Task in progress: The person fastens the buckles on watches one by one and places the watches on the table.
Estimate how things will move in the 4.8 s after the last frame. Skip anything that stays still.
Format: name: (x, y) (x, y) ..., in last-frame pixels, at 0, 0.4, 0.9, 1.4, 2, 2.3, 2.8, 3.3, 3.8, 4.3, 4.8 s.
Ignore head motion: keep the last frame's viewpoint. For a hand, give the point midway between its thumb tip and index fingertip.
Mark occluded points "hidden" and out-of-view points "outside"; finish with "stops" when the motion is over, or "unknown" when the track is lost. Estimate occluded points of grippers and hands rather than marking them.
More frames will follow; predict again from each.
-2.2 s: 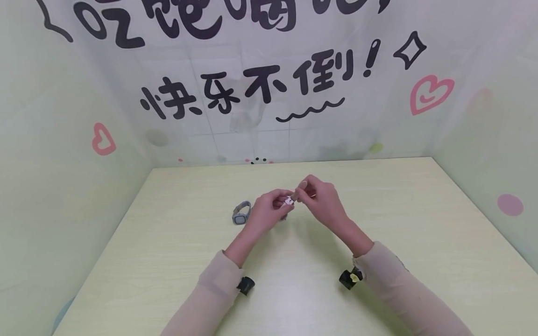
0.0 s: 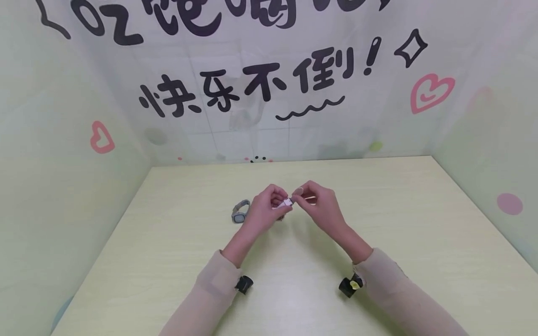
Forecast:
white-strap wristwatch: (286, 204) (284, 207) (284, 206) (283, 208) (286, 206) (283, 208) (284, 208) (287, 204) (285, 204) (286, 201) (283, 192)
left hand: (282, 202) (280, 200) (279, 199) (279, 200) (280, 199) (277, 201) (271, 203) (275, 201) (277, 199) (277, 193) (268, 182)
right hand: (287, 195) (286, 194) (288, 198) (283, 201) (285, 200) (282, 203) (281, 204) (286, 198) (285, 201) (282, 199) (276, 188)

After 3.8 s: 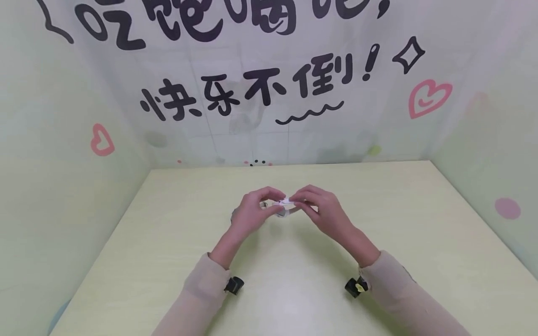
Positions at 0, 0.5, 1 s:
white-strap wristwatch: (285, 207) (286, 204) (282, 195)
left hand: (277, 202) (277, 196) (268, 185)
right hand: (285, 204) (282, 202) (275, 191)

